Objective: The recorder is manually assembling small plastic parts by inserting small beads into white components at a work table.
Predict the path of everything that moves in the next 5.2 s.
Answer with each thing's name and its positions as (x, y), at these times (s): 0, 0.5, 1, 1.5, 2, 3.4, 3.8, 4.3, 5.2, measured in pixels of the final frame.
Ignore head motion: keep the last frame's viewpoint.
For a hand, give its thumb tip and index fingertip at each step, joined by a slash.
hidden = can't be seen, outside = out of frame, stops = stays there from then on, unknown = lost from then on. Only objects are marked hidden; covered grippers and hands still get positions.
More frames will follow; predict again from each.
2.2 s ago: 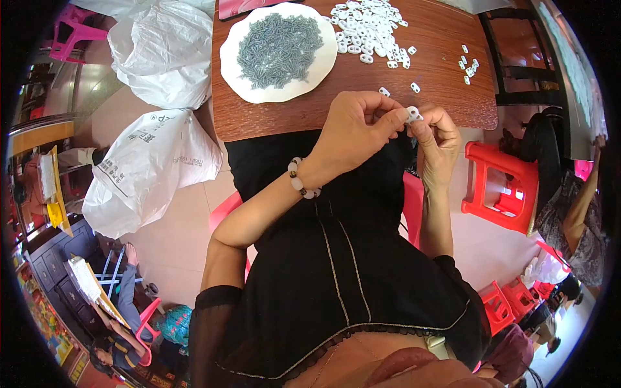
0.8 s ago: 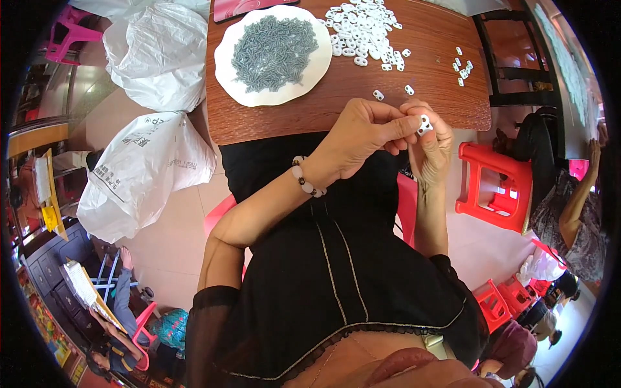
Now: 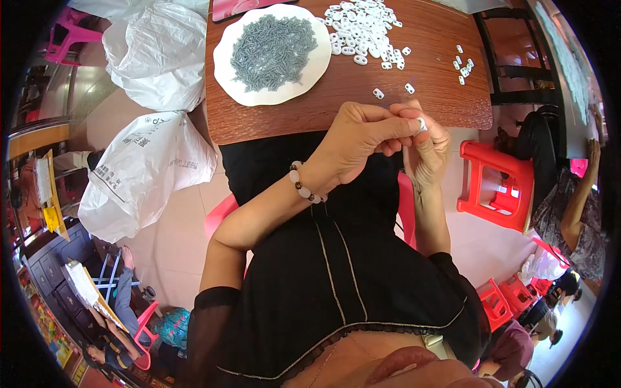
white plastic cord lock assembly: (421, 125) (416, 112) (414, 108) (412, 108) (414, 110) outside hidden hidden hidden
white oval plastic shell: hidden hidden hidden hidden hidden hidden hidden (377, 31) (375, 80)
left hand: (413, 124)/(412, 134) (403, 114)/(408, 122) (402, 106)/(408, 113) (402, 106)/(407, 115) (403, 109)/(408, 116) (351, 91)/(357, 99) (351, 94)/(357, 100) (353, 94)/(358, 100) (368, 80)/(372, 87)
right hand: (426, 135)/(401, 110) (423, 116)/(396, 100) (437, 113)/(398, 88) (422, 114)/(397, 92) (421, 115)/(396, 94) outside (405, 43)/(408, 37) (384, 36)/(382, 25) (383, 88)/(376, 75)

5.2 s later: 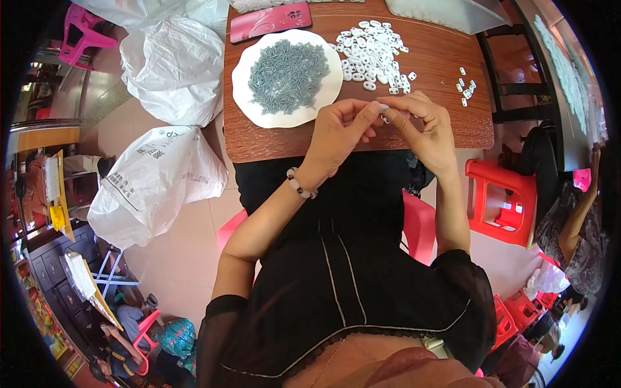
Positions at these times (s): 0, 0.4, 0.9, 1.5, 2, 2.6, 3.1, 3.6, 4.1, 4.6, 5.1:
white oval plastic shell: (382, 107) (374, 116) (361, 121) (363, 124) (358, 124) hidden hidden hidden hidden hidden hidden
small white plastic insert: hidden hidden (397, 119) hidden hidden hidden (415, 113) stops
small white plastic insert: (385, 119) (385, 119) (385, 119) (384, 118) hidden hidden hidden hidden hidden (371, 96) (398, 110)
left hand: (376, 107)/(380, 113) (368, 116)/(375, 113) (362, 120)/(366, 124) (363, 123)/(367, 126) (356, 121)/(363, 124) (314, 92)/(317, 101) (304, 102)/(312, 104) (294, 87)/(304, 91) (315, 86)/(323, 95) (348, 97)/(351, 103) (383, 108)/(385, 108)
right hand: (390, 114)/(383, 101) (388, 128)/(384, 110) (404, 122)/(405, 114) (389, 120)/(391, 113) (394, 115)/(396, 114) (364, 79)/(361, 75) (313, 67)/(315, 65) (317, 72)/(320, 72) (331, 88)/(333, 84) (370, 102)/(362, 92) (400, 113)/(395, 104)

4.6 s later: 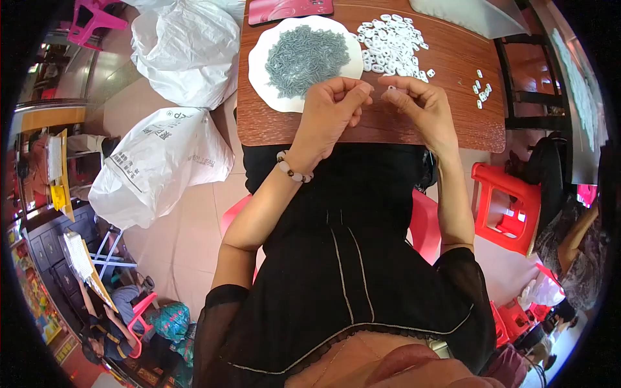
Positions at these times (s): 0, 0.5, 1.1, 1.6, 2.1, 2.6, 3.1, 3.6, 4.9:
small white plastic insert: (391, 88) (419, 104) (429, 107) (437, 109) (436, 115) (434, 120) (433, 126) (432, 131) (427, 133)
left hand: (368, 87)/(370, 94) (403, 101)/(404, 101) (418, 108)/(419, 104) (422, 113)/(425, 108) (430, 114)/(432, 125) (430, 120)/(428, 123) (420, 121)/(417, 124) (417, 126)/(413, 128) (417, 129)/(412, 132)
right hand: (389, 94)/(381, 84) (419, 108)/(413, 99) (429, 115)/(422, 112) (434, 114)/(428, 115) (446, 122)/(445, 120) (438, 127)/(439, 122) (437, 126)/(434, 121) (436, 130)/(432, 137) (429, 132)/(428, 138)

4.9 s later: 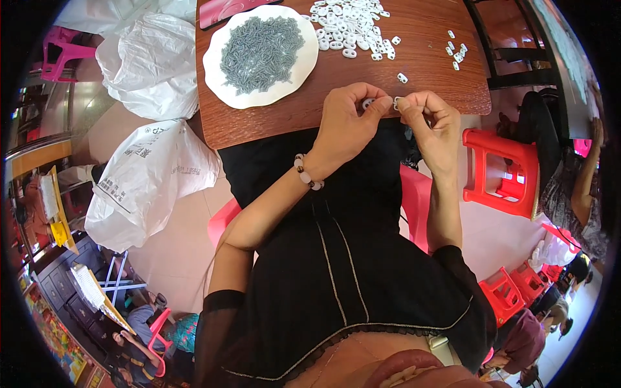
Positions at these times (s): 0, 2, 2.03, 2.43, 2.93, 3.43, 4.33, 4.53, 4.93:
small white plastic insert: (396, 40) (396, 40) (396, 40) (396, 40) (399, 42) (426, 50) (381, 87) (383, 88) (371, 89)
left hand: (388, 101)/(384, 105) (361, 88)/(364, 97) (360, 89)/(363, 97) (353, 92)/(356, 97) (357, 93)/(358, 97) (350, 87)/(354, 91) (349, 87)/(352, 91) (348, 87)/(354, 93) (356, 89)/(357, 90)
right hand: (401, 103)/(402, 109) (405, 69)/(405, 62) (407, 68)/(407, 60) (412, 45)/(404, 34) (403, 45)/(407, 42) (425, 50)/(428, 49) (380, 82)/(386, 87) (380, 84)/(382, 87) (374, 88)/(370, 88)

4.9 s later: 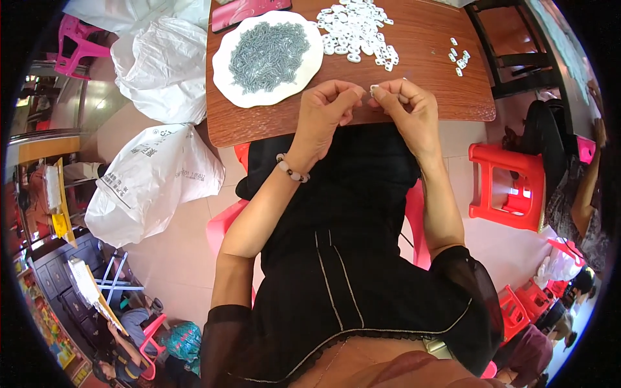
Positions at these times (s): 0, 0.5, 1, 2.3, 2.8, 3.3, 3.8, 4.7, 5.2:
small white plastic insert: (374, 90) (396, 80) (411, 75) (382, 77) (382, 78) (378, 82) stops
left hand: (359, 92)/(360, 94) (364, 79)/(368, 83) (385, 68)/(388, 73) (377, 83)/(376, 90) (374, 85)/(373, 92) (373, 90)/(373, 98) (373, 88)/(376, 98) (374, 89)/(379, 96) (376, 94)/(376, 100)
right hand: (377, 92)/(374, 92) (395, 85)/(389, 88) (411, 85)/(404, 83) (390, 85)/(387, 90) (389, 88)/(386, 87) (384, 90)/(381, 90) (386, 90)/(380, 90) (392, 89)/(385, 90) (388, 92)/(382, 95)

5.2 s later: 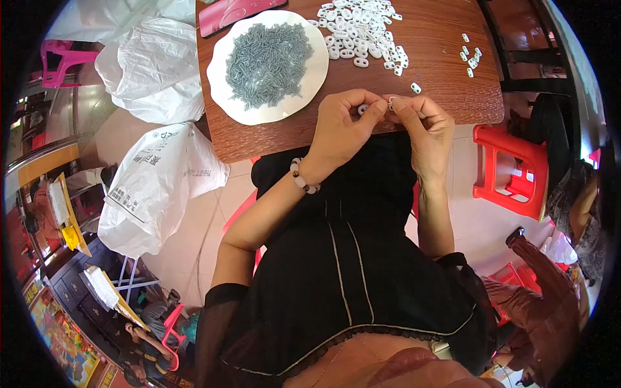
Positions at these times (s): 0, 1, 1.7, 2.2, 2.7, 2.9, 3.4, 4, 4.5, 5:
white oval plastic shell: (363, 109) (352, 116) (353, 117) (353, 116) (348, 111) (351, 107) (360, 112) stops
small white plastic insert: hidden hidden hidden hidden (393, 66) (398, 84) (396, 108) (391, 110) (387, 113) (391, 110)
left hand: (387, 105)/(386, 109) (372, 110)/(372, 119) (374, 111)/(371, 120) (373, 112)/(372, 120) (369, 106)/(372, 113) (372, 101)/(376, 107) (382, 108)/(384, 116) (384, 112)/(384, 120) (381, 114)/(380, 120) (380, 109)/(384, 121)
right hand: (399, 103)/(392, 104) (395, 33)/(401, 28) (403, 39)/(392, 28) (387, 37)/(388, 33) (398, 66)/(395, 66) (400, 88)/(398, 90) (401, 108)/(398, 111) (398, 109)/(395, 115) (392, 111)/(392, 117) (397, 109)/(393, 114)

